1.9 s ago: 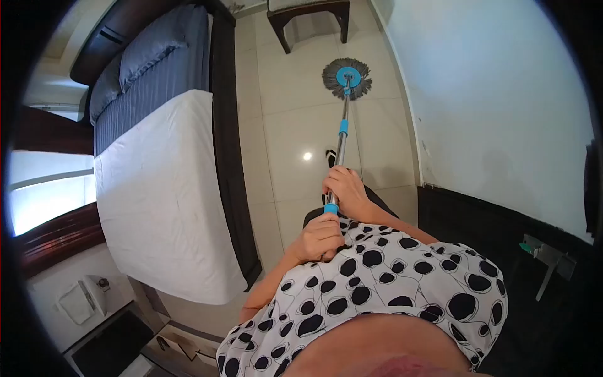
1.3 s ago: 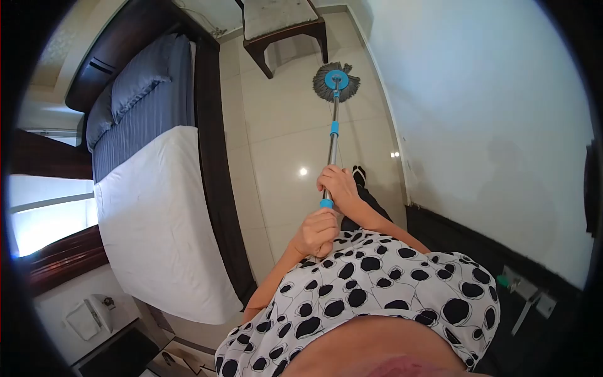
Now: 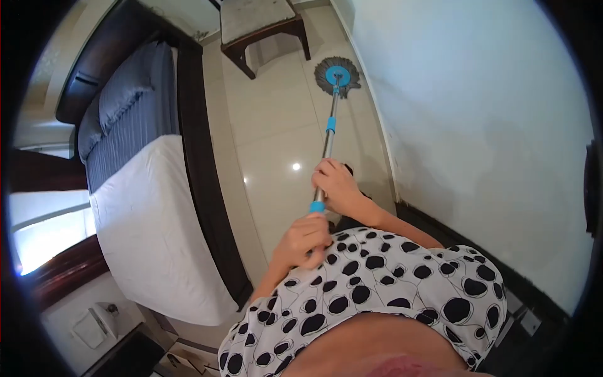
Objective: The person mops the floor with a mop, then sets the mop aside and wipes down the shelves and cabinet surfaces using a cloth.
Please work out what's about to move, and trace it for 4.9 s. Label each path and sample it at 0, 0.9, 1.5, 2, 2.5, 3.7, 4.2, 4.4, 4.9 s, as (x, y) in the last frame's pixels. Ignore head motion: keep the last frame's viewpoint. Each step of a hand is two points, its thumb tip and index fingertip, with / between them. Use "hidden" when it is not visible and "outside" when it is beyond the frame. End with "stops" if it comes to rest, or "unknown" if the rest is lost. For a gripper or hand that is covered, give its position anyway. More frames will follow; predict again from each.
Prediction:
spin mop with blue and steel handle: (331, 124) (308, 289) (304, 287) (258, 291) (282, 266) (346, 313) (349, 342) (315, 334) (274, 352)
left hand: (320, 244)/(323, 243) outside/(247, 365) (220, 355)/(227, 345) outside (215, 372)/(213, 369) (306, 338)/(308, 329) (317, 364)/(319, 354) outside outside
right hand: (322, 190)/(319, 185) (311, 251)/(316, 252) (311, 248)/(315, 250) (244, 285)/(244, 284) (267, 268)/(267, 265) outside (348, 340)/(343, 333) (309, 313)/(301, 308) (263, 354)/(263, 349)

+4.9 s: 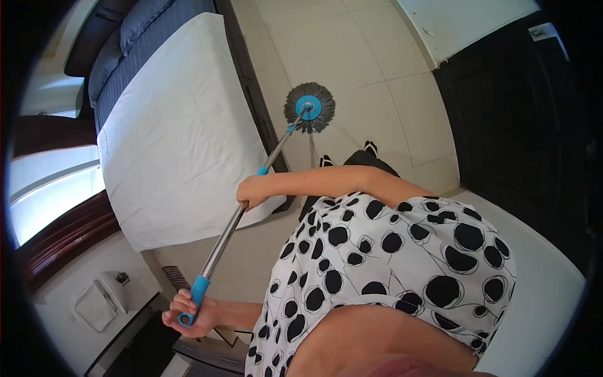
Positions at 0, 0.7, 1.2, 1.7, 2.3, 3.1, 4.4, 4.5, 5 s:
spin mop with blue and steel handle: (263, 172) (343, 77) (375, 107) (361, 134) (272, 106) (347, 129) (327, 117) (350, 109) (394, 115)
left hand: (171, 323)/(169, 311) (162, 164)/(174, 149) (276, 45)/(304, 48) (271, 89)/(285, 95) (150, 238)/(156, 225) (266, 143)/(280, 138) (133, 194)/(137, 179) (153, 157)/(162, 144) (321, 95)/(331, 95)
right hand: (249, 211)/(250, 204) (312, 108)/(312, 107) (376, 121)/(377, 119) (370, 144)/(372, 144) (257, 138)/(258, 136) (360, 122)/(368, 125) (291, 145)/(294, 144) (311, 132)/(314, 131) (391, 122)/(394, 122)

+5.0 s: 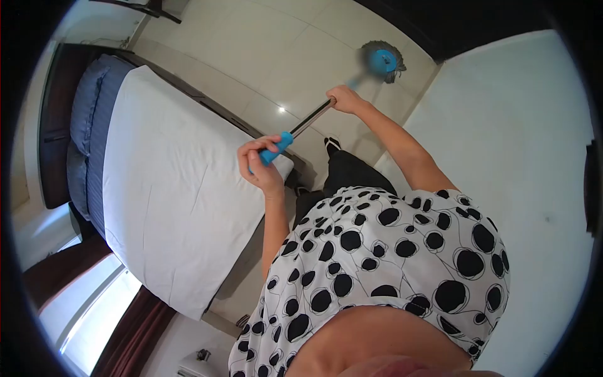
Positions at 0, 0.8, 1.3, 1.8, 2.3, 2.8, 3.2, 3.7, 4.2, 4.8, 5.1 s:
spin mop with blue and steel handle: (327, 105) (325, 154) (361, 93) (378, 59) (338, 118) (361, 80) (373, 87) (363, 77) (394, 97) (386, 99) (360, 139)
left hand: (252, 152)/(259, 144) (254, 264)/(254, 242) (308, 160)/(317, 145) (344, 108)/(349, 93) (277, 218)/(280, 194) (309, 128)/(315, 125) (327, 159)/(336, 161) (333, 134)/(341, 135) (392, 86)/(405, 64) (390, 113)/(388, 104) (362, 151)/(358, 142)
right hand: (332, 103)/(335, 101) (304, 185)/(307, 182) (338, 129)/(341, 112) (343, 129)/(355, 107) (300, 170)/(300, 167) (334, 110)/(335, 110) (336, 118)/(345, 118) (328, 102)/(340, 101) (457, 114)/(444, 109) (519, 155)/(504, 145) (508, 126)/(495, 128)

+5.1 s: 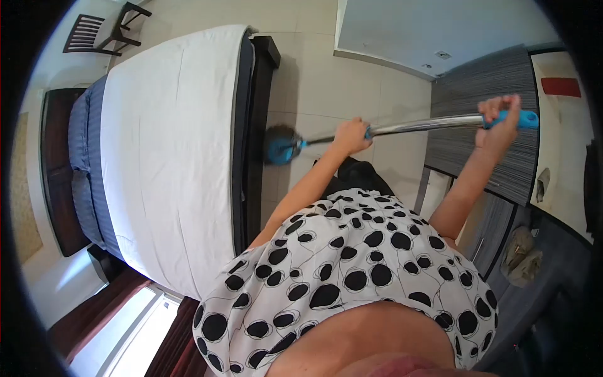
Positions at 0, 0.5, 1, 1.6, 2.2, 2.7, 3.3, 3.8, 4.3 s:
spin mop with blue and steel handle: (369, 132) (330, 160) (390, 105) (444, 134) (364, 106) (421, 143) (432, 158) (351, 146) (383, 153)
left hand: (369, 140)/(364, 131) (334, 159)/(328, 160) (387, 116)/(385, 112) (431, 143)/(433, 137) (349, 107)/(349, 103) (403, 141)/(409, 139) (418, 158)/(418, 153) (335, 146)/(334, 139) (362, 152)/(364, 147)
right hand: (516, 98)/(504, 101) (445, 89)/(436, 101) (547, 242)/(530, 185) (508, 285)/(505, 234) (452, 201)/(425, 164) (455, 261)/(451, 220) (490, 281)/(484, 239) (456, 225)/(428, 199) (466, 263)/(447, 228)

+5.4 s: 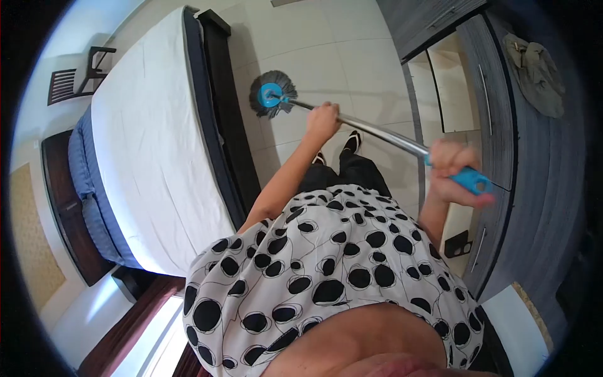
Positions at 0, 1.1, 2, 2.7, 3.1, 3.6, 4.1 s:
spin mop with blue and steel handle: (341, 118) (345, 89) (301, 47) (266, 20) (314, 61) (301, 53) (351, 134)
left hand: (338, 118)/(335, 115) (339, 93)/(343, 78) (357, 109)/(362, 93) (303, 79)/(302, 56) (371, 146)/(372, 120) (333, 122)/(342, 99) (396, 213)/(399, 205)
right hand: (494, 212)/(456, 171) (414, 158)/(391, 142) (352, 111)/(350, 99) (297, 72)/(295, 69) (372, 139)/(368, 135) (337, 111)/(336, 110) (407, 226)/(405, 220)

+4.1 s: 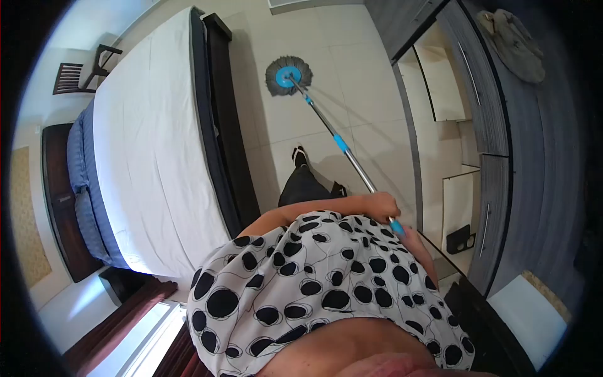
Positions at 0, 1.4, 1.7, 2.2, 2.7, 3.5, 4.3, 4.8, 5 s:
spin mop with blue and steel handle: (340, 142) (294, 168) (306, 207) (284, 171) (334, 232) (362, 198) (406, 154) (412, 103) (408, 92)
left hand: (384, 220)/(387, 212) (328, 210)/(328, 204) (340, 255)/(341, 250) (307, 198)/(309, 190) (349, 265)/(354, 264) (369, 246)/(382, 233) (405, 215)/(418, 204) (404, 151)/(409, 144) (406, 143)/(408, 136)
right hand: (395, 233)/(394, 227) (343, 242)/(347, 245) (354, 289)/(356, 284) (318, 233)/(324, 237) (359, 306)/(361, 304) (380, 282)/(379, 283) (422, 242)/(417, 244) (417, 171)/(414, 176) (418, 162)/(415, 166)

